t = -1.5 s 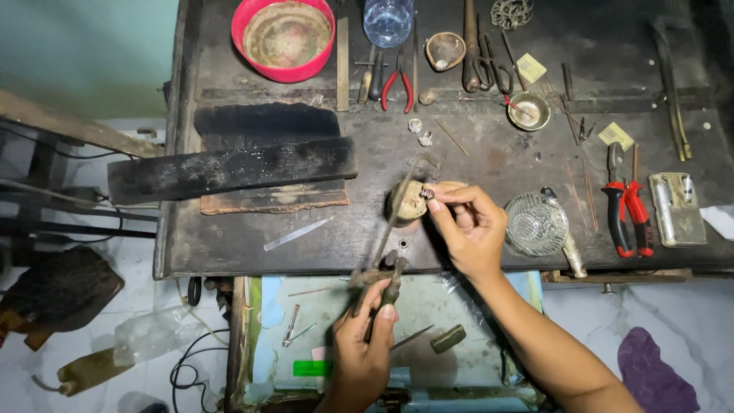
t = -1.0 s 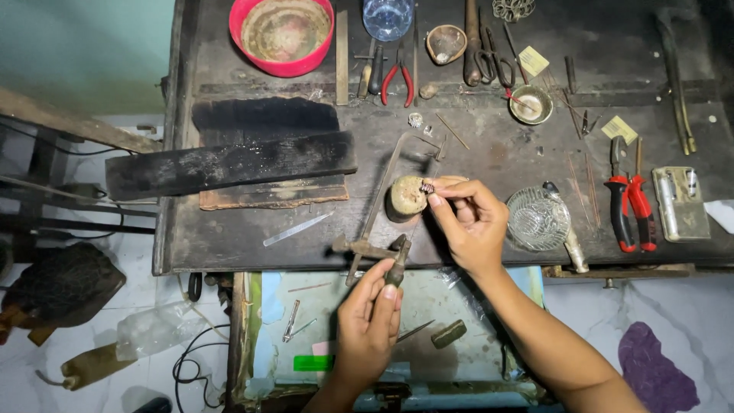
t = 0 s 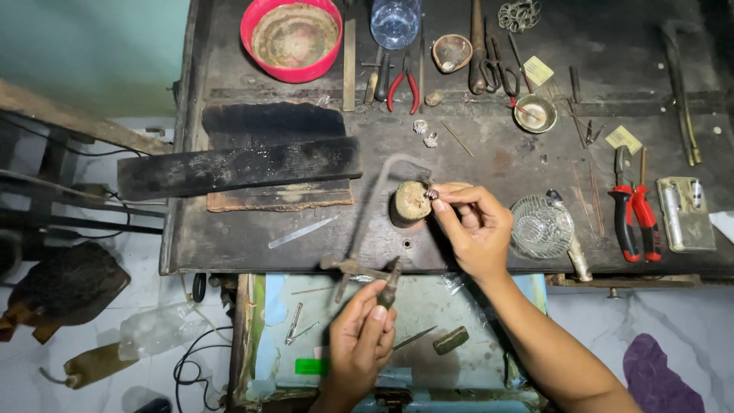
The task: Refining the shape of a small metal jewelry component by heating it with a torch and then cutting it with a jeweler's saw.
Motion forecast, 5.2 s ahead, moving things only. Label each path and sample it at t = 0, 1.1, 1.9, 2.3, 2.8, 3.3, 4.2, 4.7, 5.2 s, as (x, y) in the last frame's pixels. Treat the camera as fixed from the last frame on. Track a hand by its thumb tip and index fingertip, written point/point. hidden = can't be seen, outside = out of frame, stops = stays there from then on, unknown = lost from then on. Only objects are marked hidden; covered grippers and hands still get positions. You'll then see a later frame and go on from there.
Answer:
jeweler's saw: (361, 233) (367, 233) (471, 233) (475, 231) (475, 233) (470, 236) (463, 257) (431, 264) (379, 243)
left hand: (383, 312)/(391, 284) (380, 298)/(379, 273) (401, 285)/(408, 258) (403, 282)/(410, 251) (405, 282)/(410, 250) (401, 292)/(405, 257) (393, 310)/(400, 275) (379, 311)/(380, 280) (380, 301)/(388, 295)
right hand: (438, 203)/(445, 203) (438, 203)/(457, 188) (438, 200)/(442, 196) (438, 198)/(441, 197) (439, 200)/(443, 200) (438, 201)/(444, 201) (438, 201)/(443, 200) (437, 201)/(441, 201) (437, 202)/(452, 195)

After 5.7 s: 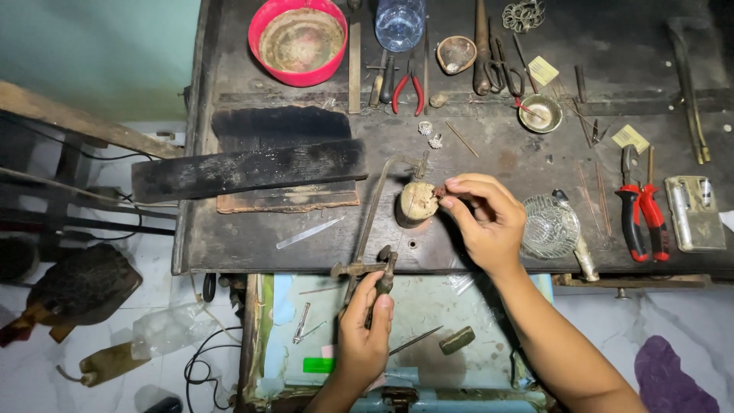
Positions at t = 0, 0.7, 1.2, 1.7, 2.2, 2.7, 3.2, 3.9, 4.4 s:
jeweler's saw: (365, 235) (446, 255) (457, 231) (456, 231) (455, 230) (457, 231) (458, 230) (458, 229) (475, 227)
left hand: (386, 299)/(384, 273) (399, 310)/(403, 278) (405, 287)/(410, 258) (403, 284)/(409, 255) (402, 281)/(409, 253) (402, 282)/(409, 254) (401, 282)/(408, 253) (402, 281)/(408, 252) (411, 277)/(420, 248)

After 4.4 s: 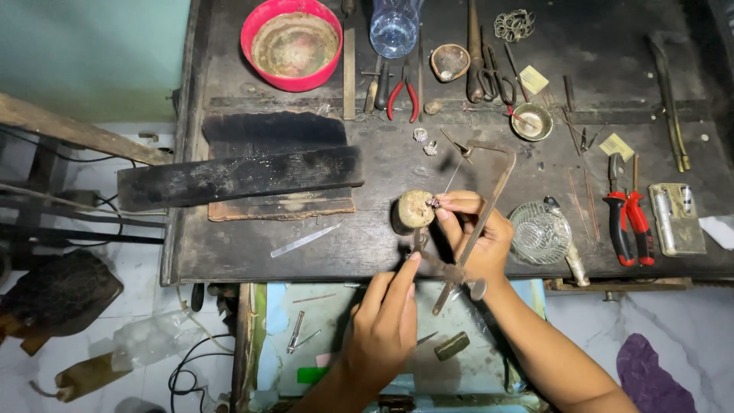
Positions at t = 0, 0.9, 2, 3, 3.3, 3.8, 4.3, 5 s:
jeweler's saw: (473, 237) (468, 238) (463, 259) (465, 265) (474, 246) (471, 249) (475, 243) (463, 264)
left hand: (409, 287)/(418, 258) (409, 286)/(416, 256) (398, 309)/(407, 278) (395, 313)/(403, 283) (402, 292)/(412, 263) (400, 294)/(410, 267) (404, 290)/(414, 262) (393, 311)/(402, 281)

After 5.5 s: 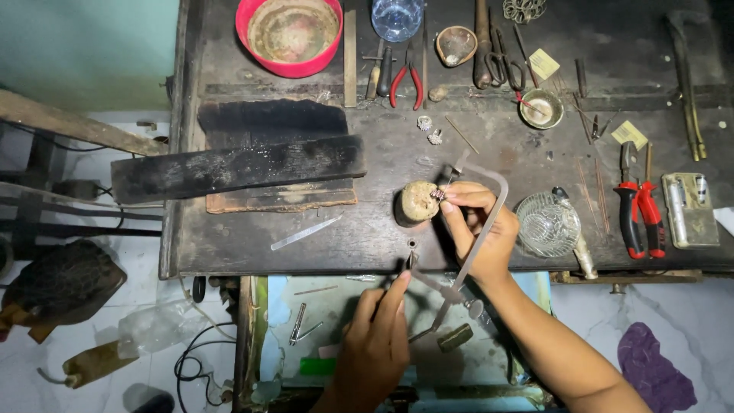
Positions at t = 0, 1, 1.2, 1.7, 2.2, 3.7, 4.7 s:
jeweler's saw: (471, 257) (476, 248) (482, 237) (482, 238) (479, 242) (469, 245) (464, 251)
left hand: (400, 305)/(406, 275) (403, 294)/(413, 267) (407, 282)/(417, 255) (405, 282)/(418, 255) (404, 287)/(414, 258) (402, 295)/(410, 261) (398, 299)/(405, 268)

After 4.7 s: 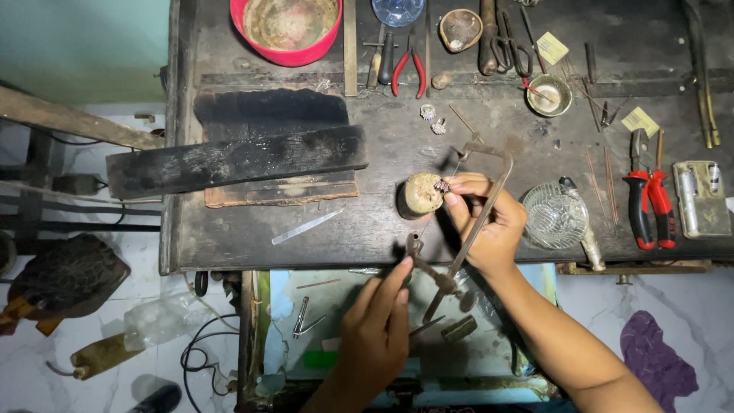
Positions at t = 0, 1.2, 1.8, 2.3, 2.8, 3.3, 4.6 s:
jeweler's saw: (468, 243) (382, 211) (385, 205) (383, 212) (383, 213) (352, 209) (386, 212)
small metal jewelry piece: (442, 186) (442, 188) (443, 188) (442, 187) (442, 188) (443, 188) (456, 189)
left hand: (400, 294)/(408, 261) (393, 285)/(401, 258) (398, 275)/(405, 248) (394, 285)/(402, 256) (391, 289)/(398, 260) (364, 293)/(378, 271) (386, 272)/(386, 241)
right hand: (450, 194)/(455, 190) (451, 194)/(455, 197) (452, 195)/(455, 196) (451, 196)/(454, 196) (451, 195)/(454, 196) (451, 195)/(454, 194) (455, 198)/(474, 197)

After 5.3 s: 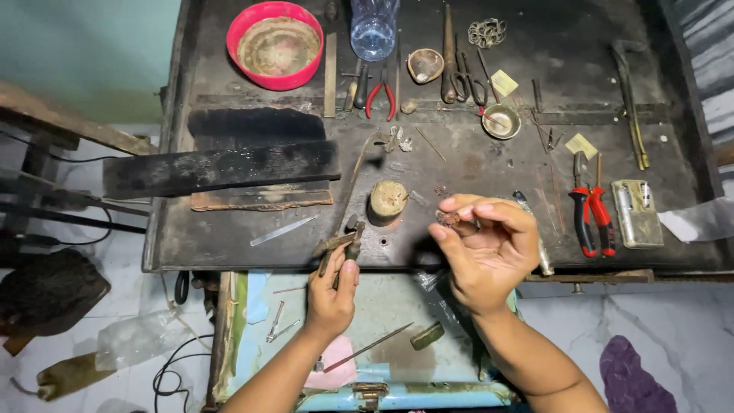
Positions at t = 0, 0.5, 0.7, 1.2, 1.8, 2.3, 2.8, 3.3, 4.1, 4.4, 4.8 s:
jeweler's saw: (345, 210) (342, 209) (344, 209) (345, 208) (343, 209) (343, 208) (342, 208) (343, 207) (433, 221) stops
small metal jewelry piece: (447, 218) (454, 234) (455, 237) (450, 235) (445, 235) (438, 233) (431, 222) (425, 214) (402, 192) stops
left hand: (347, 263)/(354, 244) (346, 263)/(355, 243) (346, 263)/(353, 242) (347, 264)/(355, 243) (347, 263)/(354, 243) (347, 263)/(354, 243) (347, 262)/(355, 244) (348, 262)/(355, 244) (377, 275)/(381, 243) stops
right hand: (440, 225)/(485, 212) (445, 239)/(496, 224) (448, 243)/(501, 227) (445, 243)/(496, 228) (453, 247)/(468, 236) (450, 241)/(447, 236) (435, 229)/(446, 219) (429, 219)/(440, 211) (410, 197)/(409, 190) stops

